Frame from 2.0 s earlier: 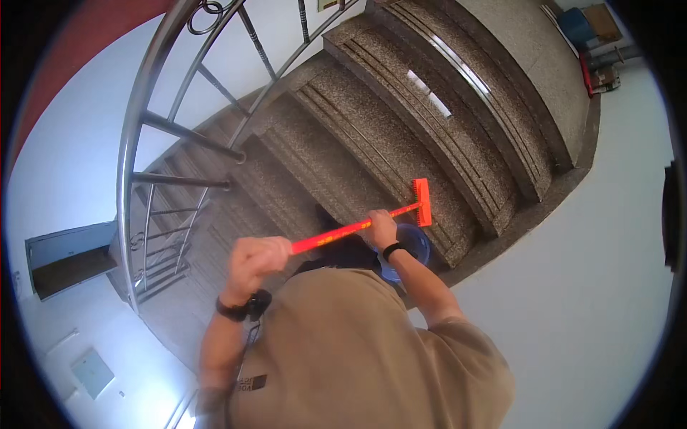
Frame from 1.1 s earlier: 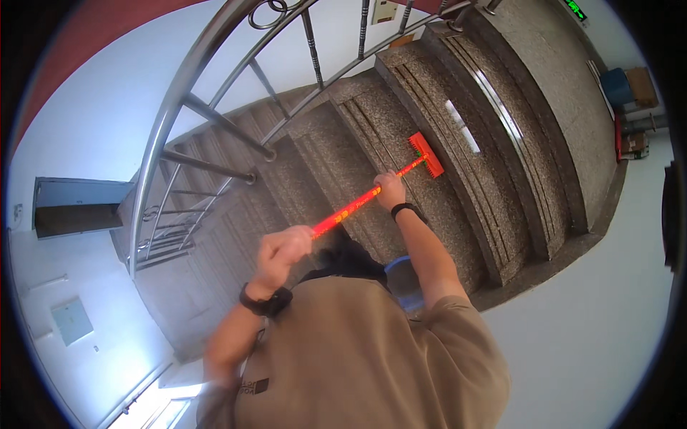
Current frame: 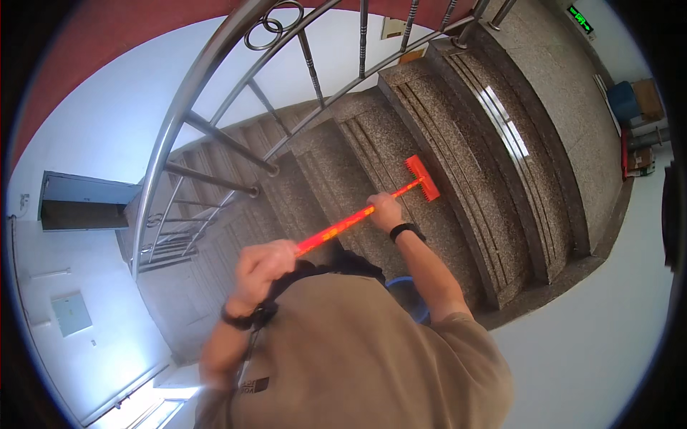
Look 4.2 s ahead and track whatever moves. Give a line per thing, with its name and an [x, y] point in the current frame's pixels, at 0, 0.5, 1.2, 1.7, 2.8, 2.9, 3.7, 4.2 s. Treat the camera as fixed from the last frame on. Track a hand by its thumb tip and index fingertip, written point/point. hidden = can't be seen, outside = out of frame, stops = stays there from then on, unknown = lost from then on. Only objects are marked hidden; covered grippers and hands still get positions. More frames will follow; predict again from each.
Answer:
red long-handled scrub brush: [364, 212] [341, 221] [316, 207] [349, 169] [319, 187] stops
left hand: [277, 254]/[267, 279] [258, 297]/[248, 310] [207, 257]/[201, 274] [266, 189]/[259, 213] [210, 225]/[214, 255] [215, 224]/[219, 253] [249, 234]/[247, 261] [242, 228]/[241, 258]
right hand: [369, 208]/[370, 204] [347, 217]/[349, 217] [327, 213]/[328, 207] [367, 176]/[363, 172] [332, 191]/[334, 190] [334, 188]/[337, 187] stops

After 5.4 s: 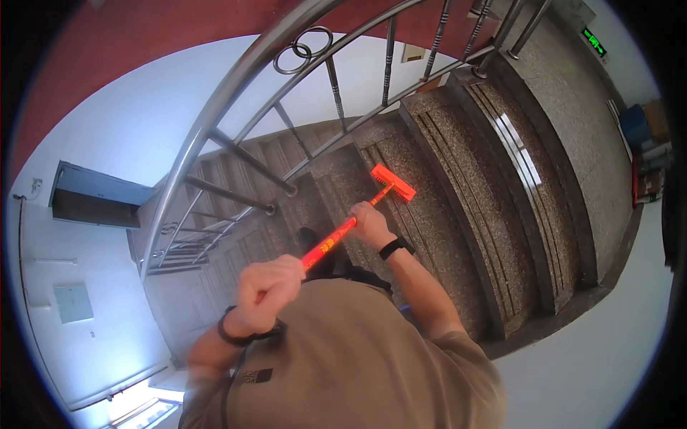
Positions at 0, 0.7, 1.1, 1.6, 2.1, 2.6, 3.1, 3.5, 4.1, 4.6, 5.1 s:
red long-handled scrub brush: [349, 224] [365, 189] [376, 184] [372, 232] [363, 282] [371, 235] [339, 249] [355, 263] [320, 266] [350, 213] [315, 222]
left hand: [290, 284]/[278, 304] [348, 263]/[325, 252] [350, 234]/[364, 225] [368, 236]/[382, 229] [357, 282]/[358, 270] [365, 235]/[369, 230] [337, 256]/[340, 252] [354, 267]/[359, 265] [319, 269]/[323, 267] [350, 219]/[354, 216] [312, 229]/[316, 224]
right hand: [350, 221]/[354, 219] [364, 189]/[369, 180] [354, 227]/[365, 216] [332, 287]/[336, 288] [314, 390]/[306, 380] [300, 300]/[291, 292] [234, 301]/[229, 291] [258, 323]/[255, 307] [216, 342]/[211, 326] [264, 263]/[259, 254] [231, 304]/[226, 294]

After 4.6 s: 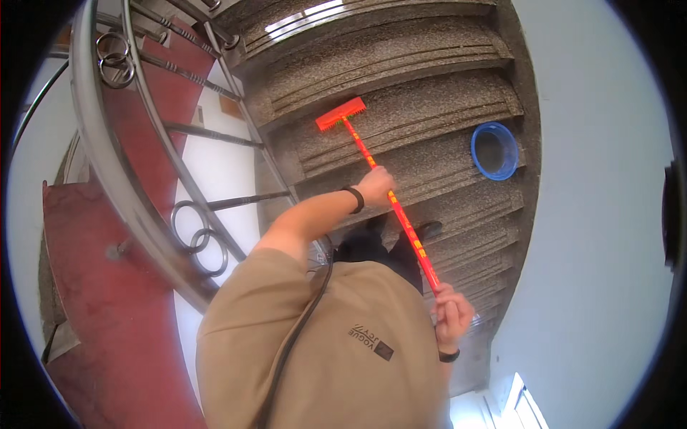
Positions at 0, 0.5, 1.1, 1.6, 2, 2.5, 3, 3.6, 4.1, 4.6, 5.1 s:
red long-handled scrub brush: [393, 199] [399, 239] [371, 217] [374, 220] [371, 216] [371, 214] [391, 221] [339, 209] [402, 228] [348, 204] [390, 221]
left hand: [389, 200]/[386, 195] [396, 241]/[391, 236] [372, 219]/[365, 216] [376, 222]/[370, 221] [374, 219]/[367, 216] [372, 218]/[366, 216] [390, 225]/[384, 222] [342, 211]/[336, 209] [399, 232]/[394, 230] [348, 209]/[342, 204] [386, 225]/[380, 221]
right hand: [451, 300]/[440, 305] [487, 336]/[477, 341] [468, 295]/[455, 302] [489, 282]/[476, 292] [486, 274]/[475, 282] [487, 266]/[475, 276] [510, 281]/[499, 288] [437, 257]/[427, 266] [523, 292]/[510, 299] [445, 254]/[434, 264] [508, 280]/[494, 288]

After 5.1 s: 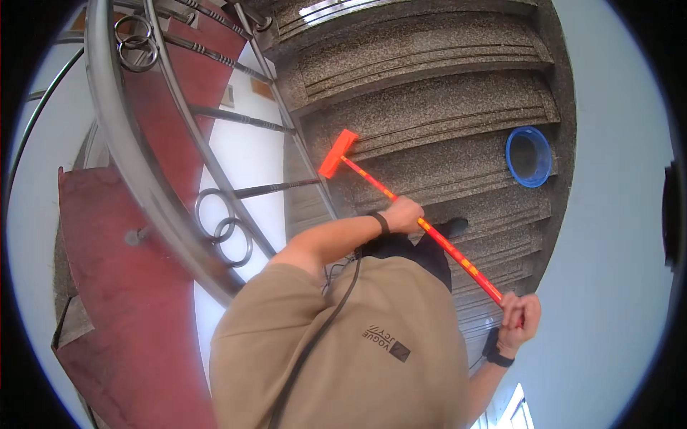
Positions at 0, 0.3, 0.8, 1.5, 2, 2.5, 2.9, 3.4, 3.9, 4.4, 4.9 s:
red long-handled scrub brush: [423, 223] [373, 185] [424, 210] [409, 205] [379, 192] [431, 227] [381, 204] [432, 225] [382, 201] [412, 217] [399, 209]
left hand: [416, 224]/[411, 220] [372, 189]/[368, 186] [420, 212]/[414, 209] [403, 207]/[399, 204] [376, 195]/[372, 192] [423, 228]/[418, 224] [378, 209]/[374, 206] [424, 227]/[420, 224] [380, 204]/[376, 202] [408, 219]/[405, 216] [398, 210]/[393, 208]
right hand: [532, 301]/[517, 307] [473, 245]/[458, 252] [545, 273]/[533, 279] [526, 268]/[511, 275] [483, 252]/[469, 259] [546, 296]/[531, 303] [488, 262]/[474, 271] [548, 300]/[533, 307] [487, 265]/[473, 273] [506, 305]/[494, 313] [491, 296]/[479, 303]

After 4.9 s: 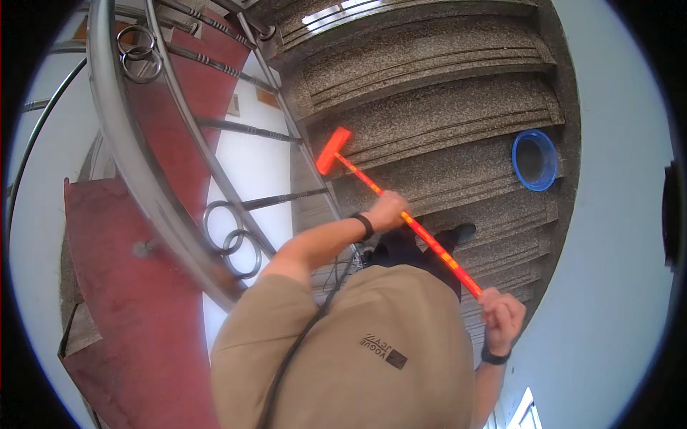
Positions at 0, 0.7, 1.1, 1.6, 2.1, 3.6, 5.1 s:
red long-handled scrub brush: [407, 218] [394, 207] [420, 233] [400, 208] [418, 219] [418, 198] [469, 161]
left hand: [406, 218]/[401, 216] [392, 210]/[390, 207] [414, 231]/[411, 229] [397, 209]/[394, 206] [418, 220]/[413, 217] [411, 198]/[410, 196] [461, 154]/[455, 161]
right hand: [500, 303]/[488, 310] [487, 283]/[476, 292] [521, 311]/[509, 321] [499, 283]/[486, 292] [529, 297]/[515, 306] [530, 254]/[518, 265] [552, 183]/[551, 189]

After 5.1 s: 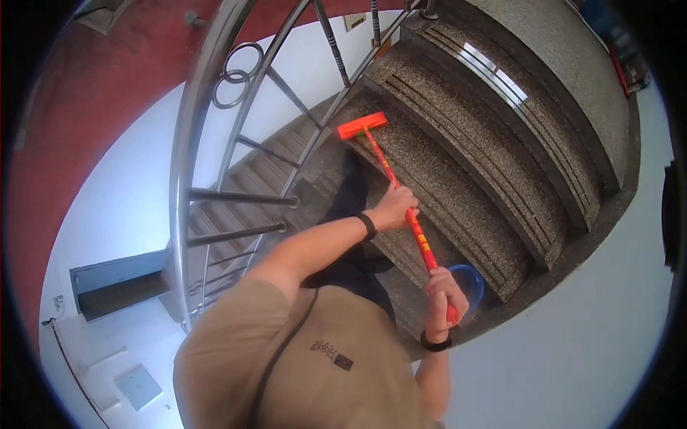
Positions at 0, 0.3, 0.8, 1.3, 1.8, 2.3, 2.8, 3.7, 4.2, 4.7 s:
red long-handled scrub brush: [411, 217] [408, 166] [447, 187] [430, 158] [428, 165] [435, 192] [419, 155] [431, 191] [424, 168] [421, 170]
left hand: [416, 213]/[406, 212] [409, 169]/[407, 166] [446, 191]/[444, 187] [425, 164]/[426, 162] [421, 170]/[422, 169] [431, 195]/[431, 191] [416, 162]/[416, 161] [428, 193]/[429, 189] [420, 169]/[420, 169] [418, 173]/[417, 171]
right hand: [438, 290]/[433, 293] [447, 216]/[440, 222] [512, 242]/[505, 251] [499, 199]/[491, 206] [492, 211]/[483, 217] [496, 249]/[485, 257] [481, 197]/[472, 206] [488, 250]/[479, 256] [488, 213]/[478, 219] [482, 219]/[471, 225]

